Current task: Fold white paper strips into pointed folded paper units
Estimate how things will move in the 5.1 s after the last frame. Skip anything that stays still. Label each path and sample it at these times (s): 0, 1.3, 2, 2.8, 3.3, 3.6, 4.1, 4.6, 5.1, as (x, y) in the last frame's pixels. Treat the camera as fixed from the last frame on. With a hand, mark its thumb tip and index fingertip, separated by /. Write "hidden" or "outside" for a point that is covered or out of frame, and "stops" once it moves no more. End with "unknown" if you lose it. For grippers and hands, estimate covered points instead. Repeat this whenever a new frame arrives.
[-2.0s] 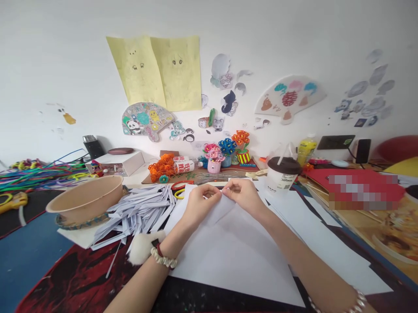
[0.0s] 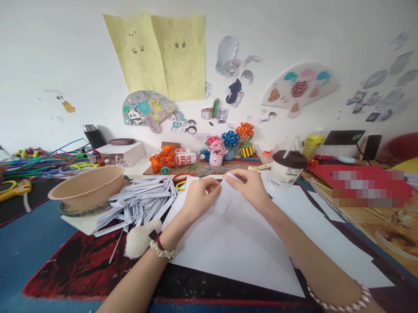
small white paper piece: (225, 196) (239, 177) (222, 195) (244, 175) (222, 195) (223, 194) (232, 187) (220, 169) (227, 189)
left hand: (220, 187)/(223, 191) (219, 183)/(218, 186) (220, 181)/(219, 184) (219, 182)/(218, 184) (220, 182)/(220, 184) (220, 182)/(220, 185) (221, 184)/(221, 187) (219, 179)/(217, 181) (223, 184)/(220, 185)
right hand: (225, 177)/(225, 175) (247, 162)/(249, 163) (225, 177)/(226, 178) (252, 160)/(253, 161) (224, 178)/(224, 180) (226, 176)/(226, 178) (239, 167)/(240, 168) (221, 182)/(221, 182) (224, 182)/(225, 173)

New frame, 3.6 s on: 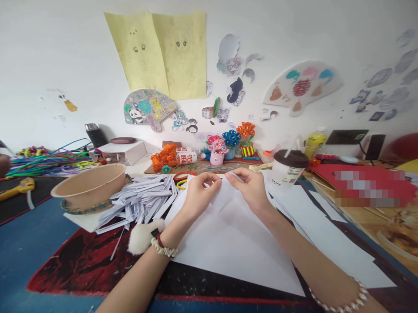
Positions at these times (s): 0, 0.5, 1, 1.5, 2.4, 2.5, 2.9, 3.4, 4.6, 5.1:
small white paper piece: (224, 193) (233, 185) (221, 167) (227, 188) (228, 189) (235, 182) (245, 174) (225, 181) (225, 200) (225, 209)
right hand: (226, 175)/(227, 177) (240, 166)/(240, 167) (222, 181)/(222, 181) (225, 181)/(226, 172) (227, 178)/(236, 184) (233, 173)/(239, 176) (245, 164)/(249, 166) (229, 175)/(230, 181) (228, 180)/(227, 184) (226, 184)/(226, 192)

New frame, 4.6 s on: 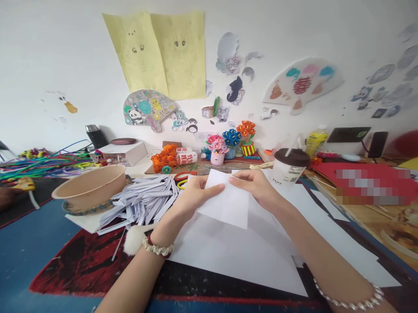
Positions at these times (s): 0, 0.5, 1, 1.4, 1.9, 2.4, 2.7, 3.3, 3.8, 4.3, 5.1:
small white paper piece: (226, 200) (225, 209) (229, 220) (231, 217) (232, 216) (231, 207) (232, 214) (232, 211) (231, 210) (228, 205) (229, 202)
left hand: (227, 186)/(226, 186) (225, 185)/(221, 189) (225, 188)/(224, 194) (226, 185)/(222, 191) (226, 183)/(221, 189) (221, 186)/(218, 196) (221, 193)/(220, 204) (217, 198)/(214, 206) (219, 196)/(214, 206) (217, 195)/(215, 203) (221, 197)/(218, 207)
right hand: (228, 179)/(228, 183) (227, 184)/(227, 191) (225, 190)/(228, 199) (225, 187)/(227, 195) (225, 183)/(227, 195) (228, 185)/(233, 193) (229, 186)/(227, 175) (232, 189)/(231, 178) (232, 187)/(233, 176) (233, 188)/(234, 196) (233, 188)/(234, 195)

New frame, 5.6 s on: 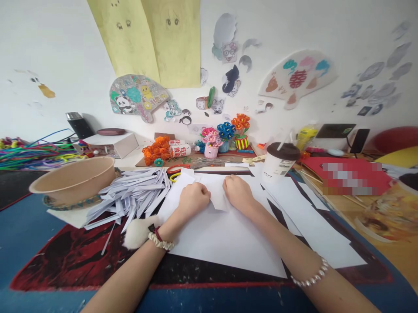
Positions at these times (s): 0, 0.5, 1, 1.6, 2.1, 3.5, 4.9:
small white paper piece: (219, 195) (222, 195) (219, 194) (220, 191) (218, 191) (225, 188) (230, 189)
left hand: (206, 194)/(209, 200) (210, 194)/(210, 200) (209, 194)/(209, 202) (210, 193)/(210, 199) (208, 194)/(208, 202) (214, 190)/(210, 200) (219, 190)/(216, 202)
right hand: (227, 182)/(227, 186) (228, 177)/(229, 184) (227, 185)/(229, 193) (227, 182)/(228, 190) (229, 186)/(228, 191) (229, 181)/(226, 174) (239, 180)/(241, 179)

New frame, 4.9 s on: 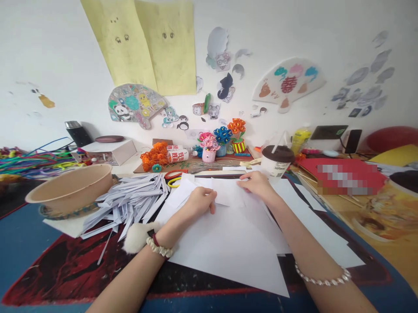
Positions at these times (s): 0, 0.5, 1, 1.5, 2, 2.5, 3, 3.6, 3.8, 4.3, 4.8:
small white paper piece: (228, 193) (227, 193) (227, 194) (227, 195) (224, 191) (226, 194) (226, 198) (223, 191) (214, 183) (219, 192) (230, 195)
small white paper piece: (204, 184) (205, 184) (204, 184) (205, 184) (204, 184) (206, 185) (207, 185) (206, 182) (208, 194) (188, 177) hidden
left hand: (216, 194)/(214, 206) (219, 194)/(222, 199) (215, 197)/(216, 195) (225, 195)/(220, 201) (223, 196)/(221, 199) (222, 200)/(222, 192) (222, 201)/(219, 199) (217, 189)/(213, 201) (204, 179)/(202, 189) (201, 186)/(205, 189) (219, 189)/(219, 193)
right hand: (237, 184)/(239, 182) (232, 183)/(232, 179) (235, 176)/(235, 172) (237, 173)/(236, 171) (235, 178)/(234, 173) (231, 180)/(228, 174) (223, 186)/(222, 188) (221, 185)/(217, 180) (222, 178)/(219, 178) (237, 209)/(234, 198) (228, 177)/(226, 171)

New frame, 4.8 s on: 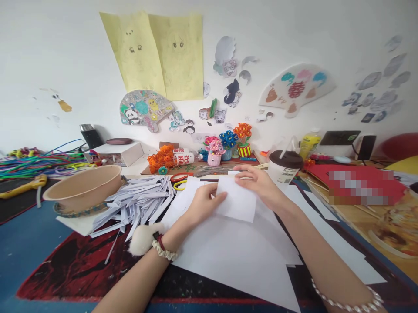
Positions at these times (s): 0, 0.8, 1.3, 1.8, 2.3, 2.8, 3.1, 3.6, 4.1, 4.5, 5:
small white paper piece: (236, 199) (225, 173) (220, 187) (217, 188) (216, 194) (215, 194) (214, 195) (217, 202) (220, 202) (226, 189) (226, 185)
left hand: (226, 193)/(225, 197) (228, 193)/(226, 171) (221, 183)/(222, 179) (222, 185)/(218, 181) (220, 180)/(219, 183) (220, 181)/(217, 183) (220, 181)/(217, 182) (217, 178)/(215, 185) (216, 177)/(215, 190) (231, 195)/(231, 192) (230, 195)/(226, 194)
right hand: (235, 181)/(233, 175) (223, 176)/(220, 186) (222, 181)/(220, 184) (225, 180)/(226, 186) (224, 183)/(227, 189) (224, 184)/(226, 190) (224, 185)/(225, 190) (223, 185)/(227, 194) (226, 185)/(230, 195) (234, 176)/(236, 182) (234, 172)/(235, 178)

